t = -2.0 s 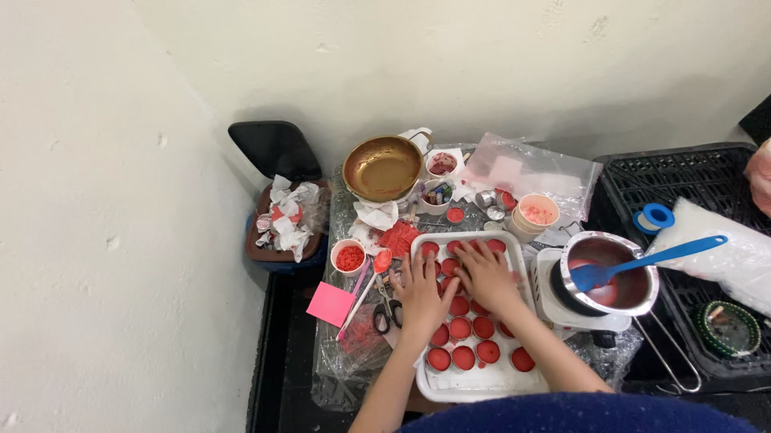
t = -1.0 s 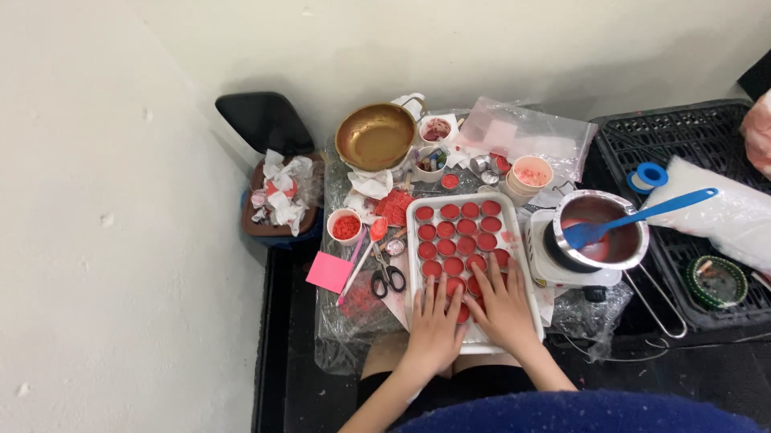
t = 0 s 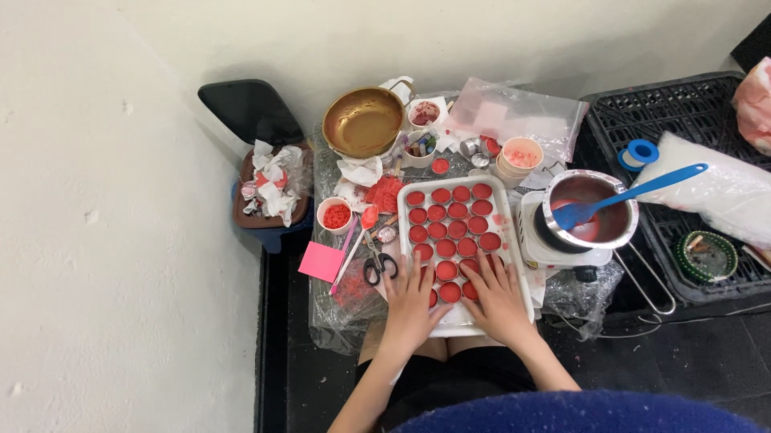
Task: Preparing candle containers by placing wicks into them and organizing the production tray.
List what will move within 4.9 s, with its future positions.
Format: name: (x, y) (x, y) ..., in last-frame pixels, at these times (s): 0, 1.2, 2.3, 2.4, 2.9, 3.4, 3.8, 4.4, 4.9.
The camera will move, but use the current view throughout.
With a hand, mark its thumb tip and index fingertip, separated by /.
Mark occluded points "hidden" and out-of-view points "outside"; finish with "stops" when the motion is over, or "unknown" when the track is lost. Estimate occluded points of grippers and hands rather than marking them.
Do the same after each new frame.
steel melting pot with wire handle: (589, 210) (554, 216) (417, 231) (413, 234) (431, 234) (436, 240) (443, 244) (432, 240) (430, 238)
blue silicone spatula: (626, 195) (595, 212) (449, 222) (446, 225) (462, 229) (489, 239) (461, 254) (465, 246) (478, 238)
left hand: (451, 304)/(429, 261) (475, 297)/(469, 269) (450, 286)/(452, 284) (446, 289)/(451, 284) (443, 292)/(449, 293) (446, 297)/(451, 295) (449, 300)/(453, 298) (440, 294)/(442, 294) (438, 292)/(442, 293)
right hand: (462, 300)/(464, 263) (563, 283)/(594, 278) (460, 318)/(473, 293) (482, 279)/(482, 267) (490, 230)/(483, 223) (507, 253)/(505, 243) (480, 270)/(478, 270) (472, 255)/(471, 255) (496, 238)/(492, 235)

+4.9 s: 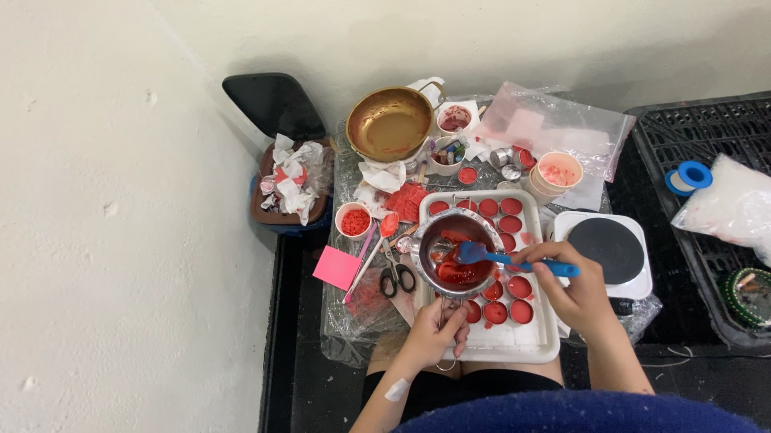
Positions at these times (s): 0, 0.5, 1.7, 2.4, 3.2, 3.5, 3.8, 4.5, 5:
steel melting pot with wire handle: (458, 253) (445, 248) (452, 257) (462, 259) (470, 265) (467, 263) (460, 255) (461, 253) (464, 261)
blue silicone spatula: (512, 260) (498, 264) (512, 268) (505, 283) (514, 284) (501, 266) (499, 236) (520, 244) (513, 258)
right hand: (534, 264)/(530, 260) (520, 274)/(519, 272) (534, 283)/(532, 278) (545, 291)/(539, 288) (545, 301)/(535, 295) (514, 283)/(511, 272) (522, 238)/(522, 231) (537, 244)/(534, 240) (521, 270)/(524, 257)

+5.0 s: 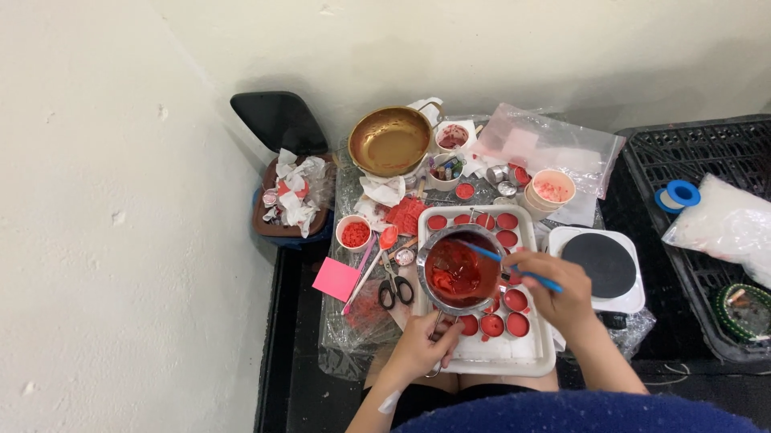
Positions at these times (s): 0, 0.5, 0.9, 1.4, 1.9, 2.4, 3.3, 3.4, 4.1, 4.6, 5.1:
steel melting pot with wire handle: (461, 269) (471, 273) (477, 276) (471, 271) (475, 271) (476, 274) (468, 270) (472, 270) (468, 275) (462, 272) (459, 269)
blue silicone spatula: (508, 265) (520, 273) (537, 288) (532, 301) (537, 297) (521, 276) (532, 291) (526, 288) (523, 281) (509, 287) (520, 269)
left hand: (463, 327)/(461, 329) (470, 328)/(470, 332) (474, 333)/(474, 338) (477, 332)/(475, 332) (478, 331)/(478, 333) (480, 334)/(478, 337) (470, 328)/(467, 333) (472, 329)/(469, 333) (467, 332)/(464, 337) (463, 331)/(463, 333) (460, 330)/(463, 329)
right hand: (517, 277)/(519, 264) (532, 268)/(528, 266) (563, 270)/(551, 277) (564, 288)/(542, 297) (571, 288)/(552, 298) (547, 284)/(545, 278) (555, 293)/(540, 302) (552, 291)/(537, 299) (543, 274)/(531, 293) (543, 281)/(529, 295) (537, 269)/(531, 265)

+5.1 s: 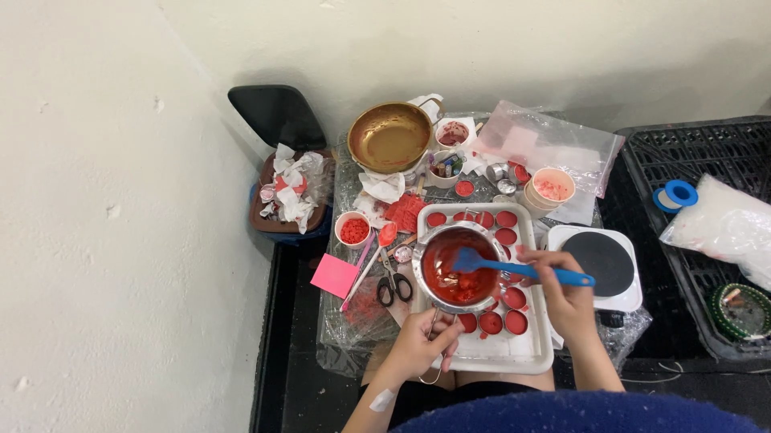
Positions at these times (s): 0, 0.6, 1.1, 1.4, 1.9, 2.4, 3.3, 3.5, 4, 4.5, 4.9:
steel melting pot with wire handle: (459, 267) (355, 206) (348, 188) (341, 192) (339, 186) (354, 179) (359, 167) (367, 153) (391, 148) stops
blue silicone spatula: (520, 268) (396, 186) (381, 163) (373, 167) (371, 162) (385, 162) (391, 156) (396, 143) (420, 144) stops
gold two-handled pan: (389, 138) (389, 138) (391, 137) (394, 122) (397, 117) (394, 121) (410, 96) (431, 69) (471, 82) (520, 163) (579, 224)
left hand: (460, 328)/(463, 328) (374, 259)/(381, 266) (370, 233)/(377, 243) (365, 237)/(371, 248) (361, 227)/(368, 238) (367, 223)/(368, 235) (368, 208)/(366, 220) (374, 193)/(372, 205) (396, 183)/(389, 191) (369, 198)/(361, 188) (369, 260)/(368, 251)
right hand: (538, 268)/(532, 265) (445, 203)/(443, 182) (407, 179)/(403, 174) (410, 151)/(408, 144) (418, 142)/(417, 131) (411, 146)/(407, 132) (415, 123)/(439, 96) (437, 97)/(465, 74) (473, 130)/(496, 111) (521, 219)/(542, 210) (576, 276)/(584, 275)

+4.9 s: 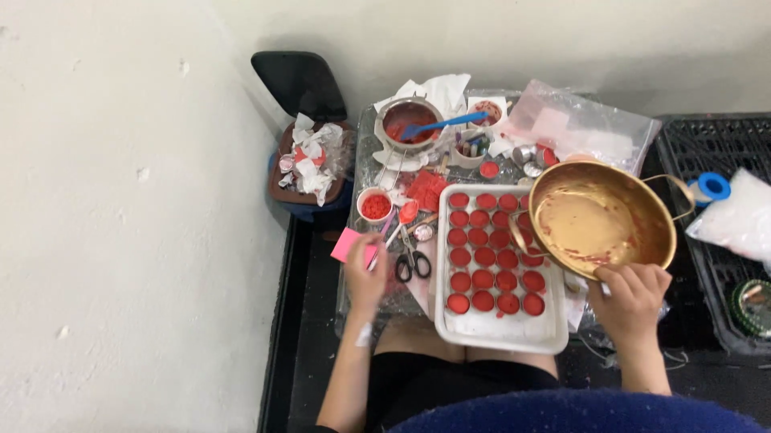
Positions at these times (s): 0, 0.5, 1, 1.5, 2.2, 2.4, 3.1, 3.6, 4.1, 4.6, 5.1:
gold two-handled pan: (601, 221) (631, 251) (641, 260) (520, 242) (454, 226) (435, 220) (420, 233) (476, 230) (481, 211) (483, 201) (483, 201)
red tealight cup: (532, 304) (532, 304) (532, 304) hidden hidden hidden (537, 299) (527, 312) (534, 307) (512, 286) (504, 288)
left hand: (384, 244)/(383, 236) (480, 325)/(470, 280) (480, 322)/(469, 276) (454, 307)/(457, 259) (403, 284)/(405, 259) (390, 283)/(393, 259) (369, 288)/(373, 264) (418, 271)/(418, 250) (412, 233)/(421, 227) (396, 264)/(394, 255) (406, 255)/(401, 249)
right hand: (591, 273)/(600, 273) (615, 304)/(611, 297) (620, 316)/(613, 310) (525, 295)/(519, 289) (496, 268)/(488, 254) (512, 307)/(516, 284) (535, 314)/(530, 283) (520, 324)/(519, 296) (525, 319)/(526, 296) (503, 295)/(503, 274) (495, 298)/(493, 279)

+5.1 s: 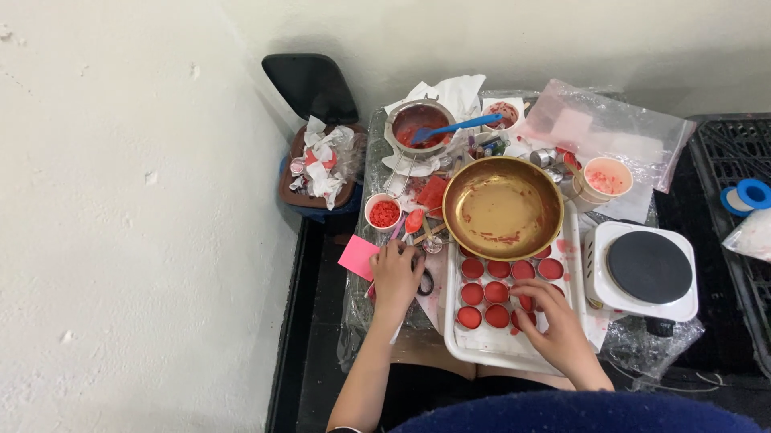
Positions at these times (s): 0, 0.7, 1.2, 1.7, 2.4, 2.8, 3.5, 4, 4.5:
gold two-handled pan: (502, 208) (503, 204) (520, 193) (516, 254) (506, 252) (508, 250) (499, 260) (500, 259) (502, 251)
red tealight cup: (525, 301) (541, 298) (553, 296) stops
black-handled scissors: (419, 277) (402, 260) (399, 278) (402, 284) (395, 289) stops
white spoon coated in red wax: (398, 244) (397, 243) (393, 247) (397, 252) (394, 264) stops
left hand: (421, 261)/(416, 254) (406, 262)/(396, 238) (390, 261)/(377, 247) (392, 264)/(389, 252) (442, 286)/(443, 271) (440, 275)/(445, 261) (441, 280)/(434, 259) (443, 281)/(437, 261) (435, 279)/(437, 252)
right hand: (516, 311)/(513, 291) (496, 278)/(492, 254) (523, 246)/(522, 236) (541, 312)/(535, 303) (464, 176)/(463, 179) (467, 172)/(467, 175) (442, 201)/(449, 184) (431, 176)/(427, 175) (463, 190)/(463, 175)

